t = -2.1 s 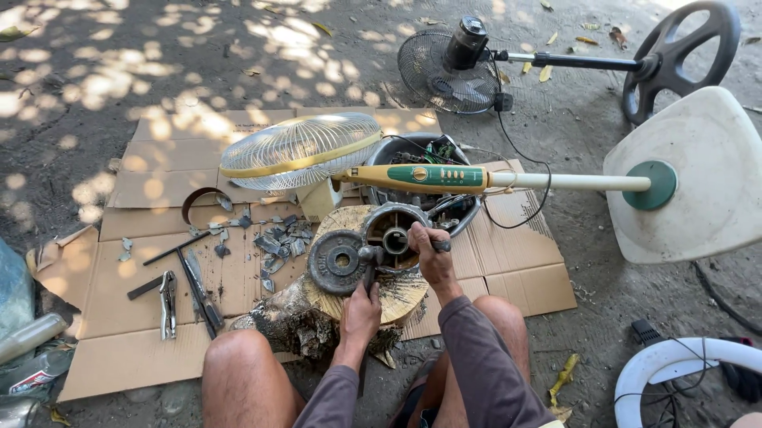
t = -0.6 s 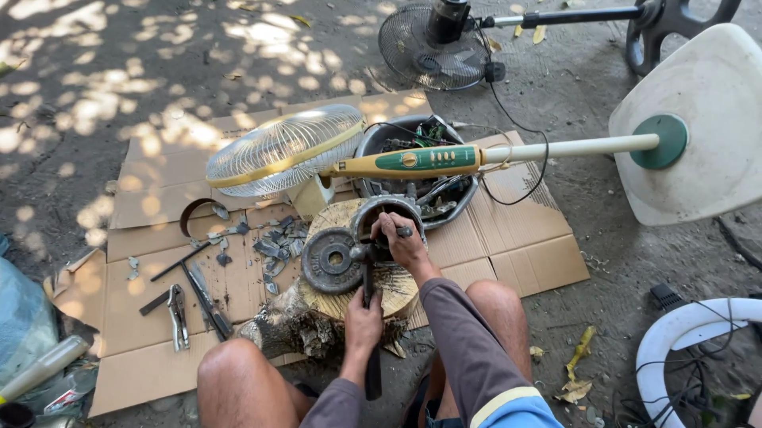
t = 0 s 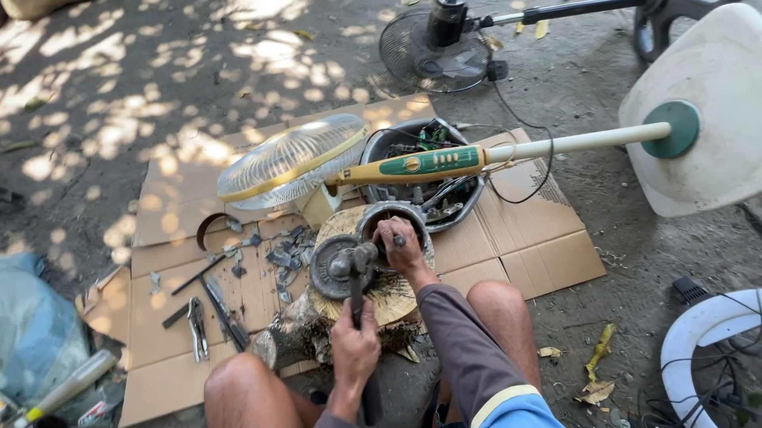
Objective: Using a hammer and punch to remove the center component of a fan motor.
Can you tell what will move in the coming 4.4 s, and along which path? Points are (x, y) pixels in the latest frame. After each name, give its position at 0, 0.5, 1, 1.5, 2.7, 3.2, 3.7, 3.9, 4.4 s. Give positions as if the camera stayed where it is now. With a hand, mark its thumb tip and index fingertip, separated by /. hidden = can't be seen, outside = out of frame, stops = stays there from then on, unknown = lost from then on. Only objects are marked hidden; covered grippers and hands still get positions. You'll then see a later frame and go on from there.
ball-peen hammer: (357, 297) (382, 280) (329, 329) (352, 283) (348, 280) (357, 284) (288, 294) (317, 327) (351, 286)
steel punch: (396, 239) (394, 238) (391, 238) (382, 243) (387, 222) (385, 227) (383, 231) (385, 233) (397, 231)
left hand: (374, 308)/(379, 310) (383, 297)/(379, 291) (304, 361)/(317, 384) (359, 295)/(357, 298) (359, 301)/(356, 295) (369, 299)/(367, 298) (339, 318)/(345, 317) (312, 379)/(306, 393) (361, 304)/(361, 291)
right hand: (381, 223)/(378, 243) (370, 231)/(370, 243) (379, 221)/(378, 244) (369, 231)/(365, 236) (378, 215)/(372, 226) (366, 222)/(372, 232) (372, 217)/(370, 240) (375, 216)/(369, 240) (380, 217)/(368, 234)

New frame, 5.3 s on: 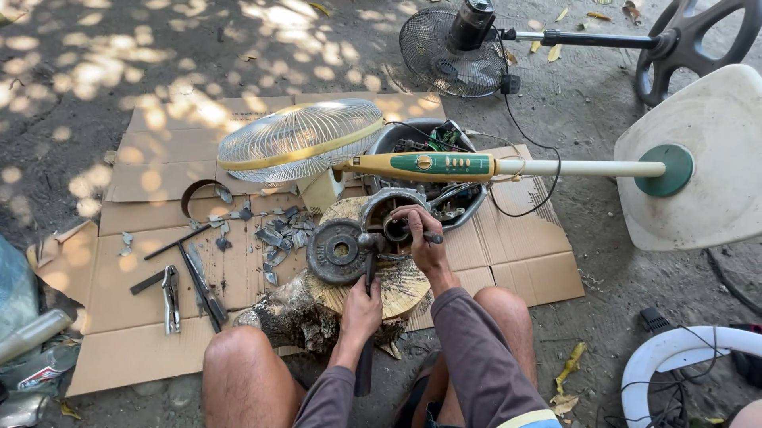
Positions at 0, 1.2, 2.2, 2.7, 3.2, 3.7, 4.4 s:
ball-peen hammer: (369, 276) (370, 258) (370, 274) (371, 273) (371, 277) (372, 274) (351, 284)
steel punch: (426, 235) (438, 215) (421, 224) (415, 232) (416, 228) (412, 233) (396, 233)
left hand: (378, 284)/(379, 297) (377, 262)/(381, 274) (374, 282)/(382, 295) (376, 279)/(384, 293) (377, 280)/(384, 288) (377, 281)/(383, 292) (364, 299)/(366, 291)
right hand: (413, 211)/(390, 218) (415, 218)/(402, 212) (393, 226)/(407, 236) (388, 233)/(403, 239) (389, 232)/(401, 235) (387, 225)/(391, 235) (382, 218)/(383, 234)

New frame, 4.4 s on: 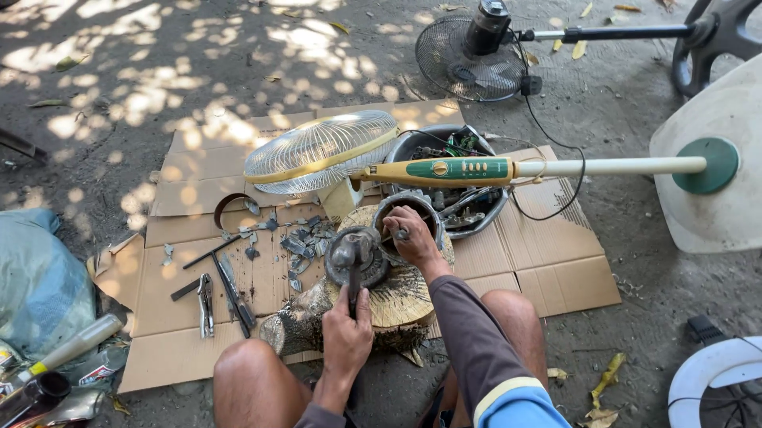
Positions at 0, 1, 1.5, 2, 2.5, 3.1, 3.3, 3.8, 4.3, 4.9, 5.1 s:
ball-peen hammer: (355, 283) (350, 305) (381, 279) (361, 326) (375, 272) (344, 281) (337, 313) (372, 280) (381, 280) (316, 338) (328, 369)
steel punch: (400, 233) (398, 234) (399, 237) (399, 239) (398, 235) (396, 230) (396, 232) (410, 224) (405, 235) (399, 249) (400, 249)
round metal motor housing: (406, 226) (406, 226) (406, 226) (406, 226) (406, 226) (406, 226) (406, 226) (411, 216) (414, 242) stops
left hand: (368, 297)/(371, 290) (380, 315)/(366, 315) (384, 293)/(382, 291) (376, 376)/(352, 392) (382, 297)/(381, 291) (365, 312)/(369, 312) (346, 382)/(337, 383) (378, 299)/(376, 292) (390, 305)/(389, 313) (369, 346)/(364, 331) (371, 342)/(376, 324)
right hand: (385, 219)/(388, 234) (385, 220)/(385, 231) (383, 233)/(382, 235) (382, 225)/(381, 239) (381, 227)/(381, 225) (381, 222)/(378, 229) (382, 218)/(381, 233) (398, 203)/(392, 227) (392, 226)/(382, 242) (388, 234)/(383, 248) (387, 235)/(381, 249)

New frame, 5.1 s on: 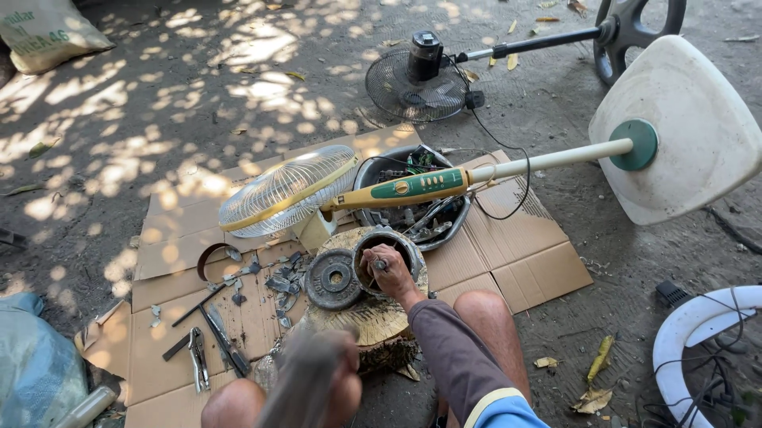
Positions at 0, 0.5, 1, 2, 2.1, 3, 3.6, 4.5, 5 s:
ball-peen hammer: (307, 380) (366, 294) (356, 308) (340, 306) (351, 292) (365, 299) (326, 347) (348, 298) (354, 320)
steel punch: (380, 264) (383, 256) (386, 249) (380, 255) (388, 249) (386, 255) (382, 246) (401, 241) (404, 249)
left hand: (346, 350)/(348, 332) (374, 314)/(372, 313) (366, 323)/(365, 325) (324, 336)/(341, 327) (365, 311)/(362, 311) (367, 310)/(361, 308) (307, 383)/(310, 396) (353, 301)/(352, 300) (358, 324)/(363, 332)
right hand: (364, 252)/(363, 267) (370, 256)/(370, 254) (375, 243)/(374, 253) (371, 239)/(366, 251) (375, 240)/(370, 246) (368, 237)/(367, 238) (368, 232)/(363, 248) (388, 222)/(389, 246) (384, 238)/(387, 262)

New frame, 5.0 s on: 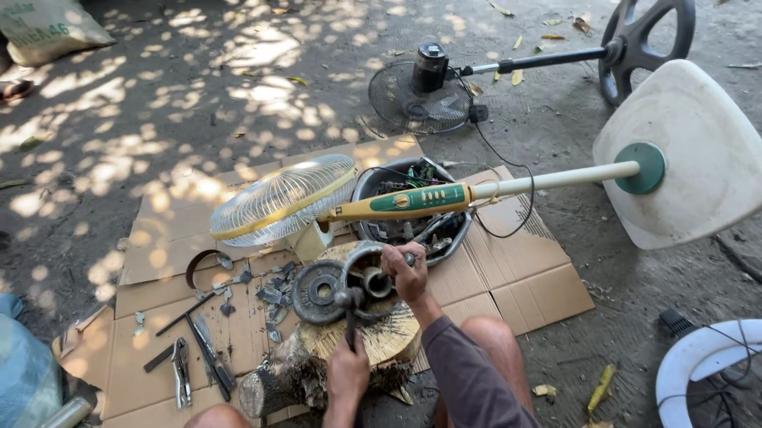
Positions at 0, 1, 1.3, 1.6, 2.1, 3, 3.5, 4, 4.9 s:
ball-peen hammer: (350, 328) (345, 325) (342, 320) (345, 319) (281, 347) (291, 346) (336, 307) (339, 329) (337, 306)
steel punch: (406, 259) (398, 263) (390, 262) (380, 278) (377, 267) (385, 276) (378, 269) (382, 272) (390, 277)
round metal motor housing: (376, 279) (371, 271) (371, 266) (378, 270) (388, 269) (388, 269) (388, 269) (388, 269) (378, 264)
left hand: (355, 333)/(359, 340) (355, 327)/(357, 335) (352, 328)/(357, 335) (352, 327)/(356, 340) (332, 362)/(338, 352) (354, 364)/(357, 368) (349, 324)/(343, 323) (342, 364)/(335, 351) (348, 313)/(347, 328)
right hand: (386, 247)/(388, 272) (381, 247)/(384, 264) (371, 248)/(371, 269) (361, 264)/(351, 274) (364, 252)/(355, 269) (370, 258)/(364, 272) (363, 263)/(358, 261) (360, 262)/(360, 267) (376, 253)/(373, 277)

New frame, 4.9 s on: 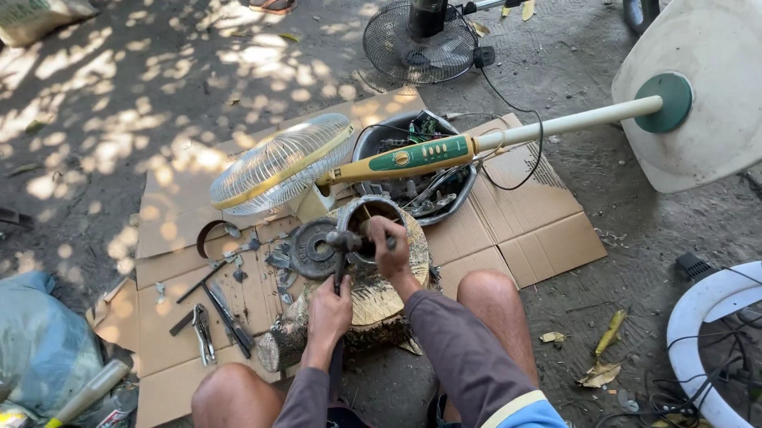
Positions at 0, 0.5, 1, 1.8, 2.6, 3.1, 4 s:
ball-peen hammer: (339, 273) (344, 281) (349, 279) (333, 286) (323, 362) (349, 263) (359, 267)
steel punch: (388, 241) (397, 223) (380, 230) (375, 222) (375, 230) hidden hidden
left hand: (350, 280)/(351, 294) (355, 288)/(356, 297) (356, 289)/(361, 297) (346, 293)/(346, 292) (365, 316)/(357, 297) (360, 280)/(358, 281) (360, 291)/(356, 287)
right hand: (373, 219)/(371, 243) (377, 205)/(382, 236) (362, 217)/(353, 226) (359, 215)/(348, 229) (362, 220)/(351, 233) (357, 230)/(353, 239) (355, 222)/(349, 211)

